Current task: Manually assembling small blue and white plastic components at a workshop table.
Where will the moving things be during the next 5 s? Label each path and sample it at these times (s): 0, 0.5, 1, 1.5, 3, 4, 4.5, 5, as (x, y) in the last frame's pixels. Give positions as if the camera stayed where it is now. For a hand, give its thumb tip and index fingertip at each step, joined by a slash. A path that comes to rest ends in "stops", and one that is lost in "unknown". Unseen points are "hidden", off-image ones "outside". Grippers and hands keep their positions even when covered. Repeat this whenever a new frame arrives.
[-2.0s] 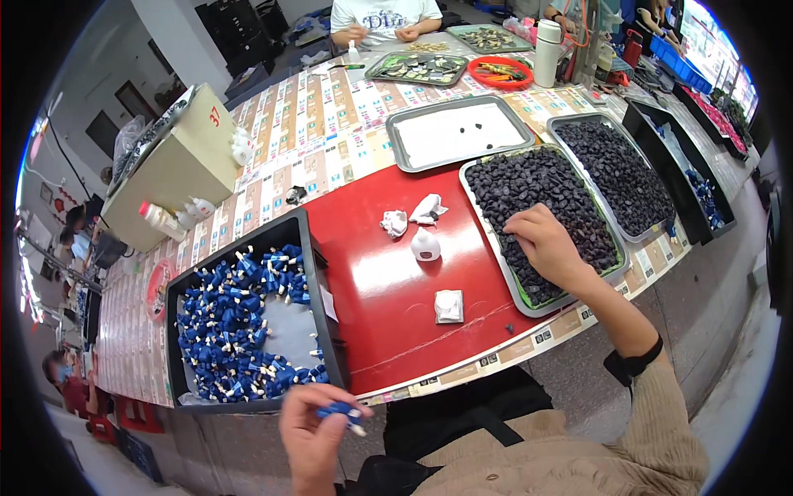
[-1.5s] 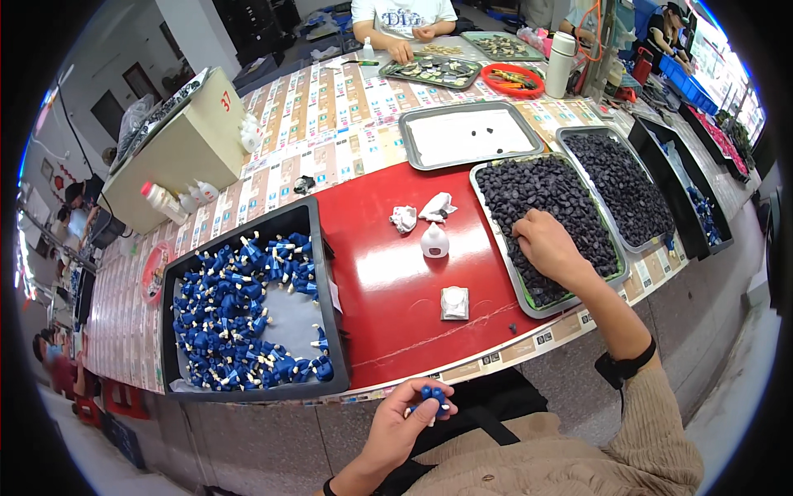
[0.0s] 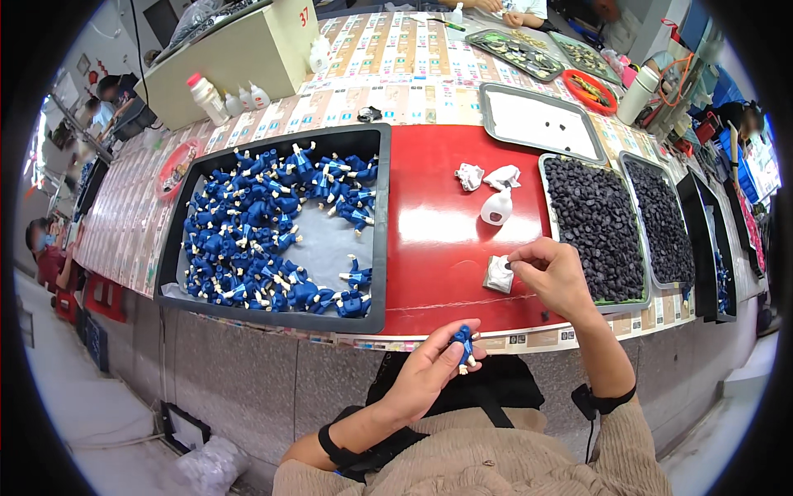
blue and white toy figure body: (463, 342) (463, 344) (462, 342) (467, 344) (445, 344) (456, 348) (463, 348) (455, 353)
small dark gray toy shoe: (508, 265) (515, 266) (509, 301) (482, 342) (454, 345) (467, 352) (474, 352) (468, 355)
small dark gray toy shoe: hidden hidden hidden hidden hidden hidden (616, 252) (533, 268)
left hand: (460, 343)/(474, 326) (461, 345)/(473, 327) (469, 354)/(469, 326) (474, 359)/(476, 329) (445, 352)/(454, 327) (459, 359)/(467, 334) (466, 361)/(471, 336) (461, 365)/(465, 338)
right hand: (517, 263)/(515, 259) (523, 265)/(520, 264) (517, 302)/(513, 297) (492, 339)/(485, 335) (629, 252)/(627, 245) (661, 255)/(664, 252) (619, 260)/(619, 251) (539, 272)/(535, 265)

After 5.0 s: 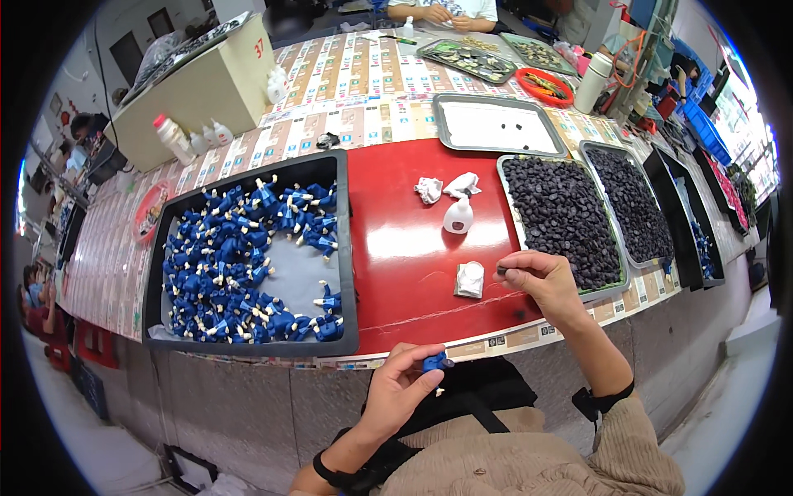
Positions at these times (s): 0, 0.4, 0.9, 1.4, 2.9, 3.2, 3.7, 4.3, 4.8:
blue and white toy figure body: (435, 363) (433, 364) (434, 363) (434, 363) (451, 365) (457, 379) (461, 378) (463, 391) (468, 379)
small dark gray toy shoe: (449, 363) (448, 364) (448, 362) (450, 362) (465, 367) (474, 384) (479, 381) (483, 394) hidden
small dark gray toy shoe: (502, 270) (493, 271) (479, 270) (484, 270) (465, 354) (472, 366) (479, 368) (481, 378) (489, 376)
left hand: (442, 374)/(443, 347) (439, 374)/(441, 349) (440, 373)/(442, 348) (441, 373)/(442, 349) (455, 378)/(456, 350) (460, 393)/(463, 363) (470, 396)/(469, 361) (468, 407)/(474, 376) (471, 395)/(479, 367)
right hand: (508, 274)/(503, 267) (501, 276)/(496, 267) (490, 276)/(484, 270) (494, 277)/(488, 270) (472, 363)/(468, 356) (479, 376)/(478, 375) (483, 380)/(481, 372) (484, 386)/(484, 384) (494, 379)/(492, 370)

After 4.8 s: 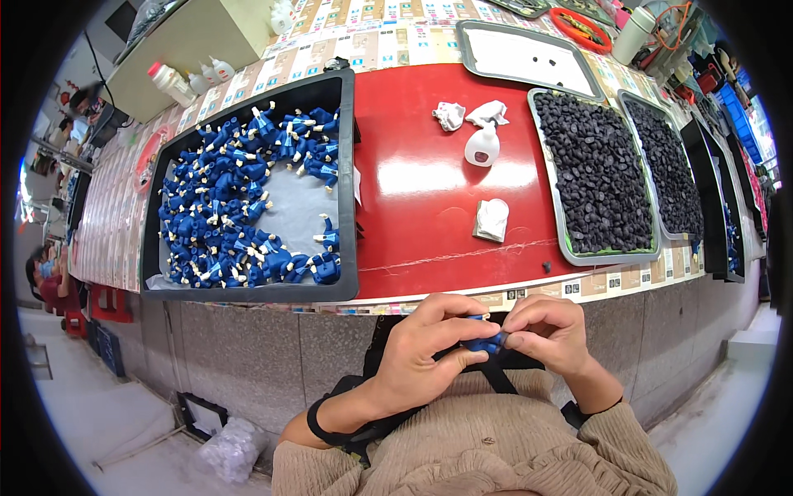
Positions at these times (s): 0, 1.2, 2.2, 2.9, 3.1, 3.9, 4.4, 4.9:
blue and white toy figure body: (481, 340) (468, 341) (460, 346) (456, 343) (456, 342) (458, 341) (461, 340) (457, 334)
small dark gray toy shoe: hidden (486, 348) (475, 346) (469, 343) (470, 343) (470, 344) (473, 343) (468, 339)
small dark gray toy shoe: (504, 337) (489, 335) (502, 330) (511, 304) (512, 304) (509, 301) (521, 286) (523, 270)
left hand: (482, 357)/(495, 327) (469, 360)/(475, 327) (458, 345)/(477, 337) (447, 341)/(467, 331) (448, 340)/(467, 331) (451, 343)/(469, 328) (454, 342)/(470, 327) (451, 340)/(466, 319)
right hand: (509, 341)/(508, 330) (497, 340)/(495, 331) (507, 340)/(500, 329) (518, 309)/(510, 298) (518, 305)/(507, 296) (513, 308)/(511, 289) (526, 295)/(523, 275) (531, 273)/(526, 261)

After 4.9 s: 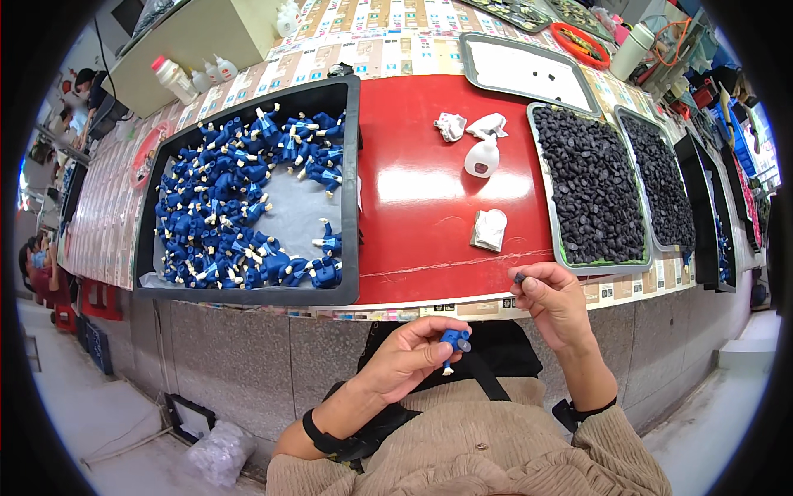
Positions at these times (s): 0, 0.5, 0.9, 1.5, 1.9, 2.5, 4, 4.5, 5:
blue and white toy figure body: (454, 341) (458, 328) (457, 328) (454, 327) (451, 328) (453, 326) (467, 330) (466, 335) (470, 342)
small dark gray toy shoe: (465, 346) (470, 336) (470, 335) (466, 335) (465, 335) (465, 334) (486, 333) (486, 338) (490, 349)
small dark gray toy shoe: (519, 279) (518, 272) (523, 250) (505, 219) (500, 224) (480, 308) (486, 321) (486, 326) (492, 333)
left hand: (448, 346)/(463, 326) (455, 339)/(466, 312) (456, 339)/(466, 312) (450, 338)/(462, 311) (447, 339)/(460, 311) (453, 338)/(460, 308) (471, 345)/(473, 316) (474, 349)/(475, 320) (474, 360)/(479, 326)
right hand: (527, 281)/(523, 271) (527, 273)/(521, 265) (527, 257)/(524, 244) (511, 228)/(511, 218) (510, 230)/(507, 221) (486, 319)/(485, 308) (491, 330)/(494, 323) (492, 337)/(494, 327) (497, 343)/(500, 335)

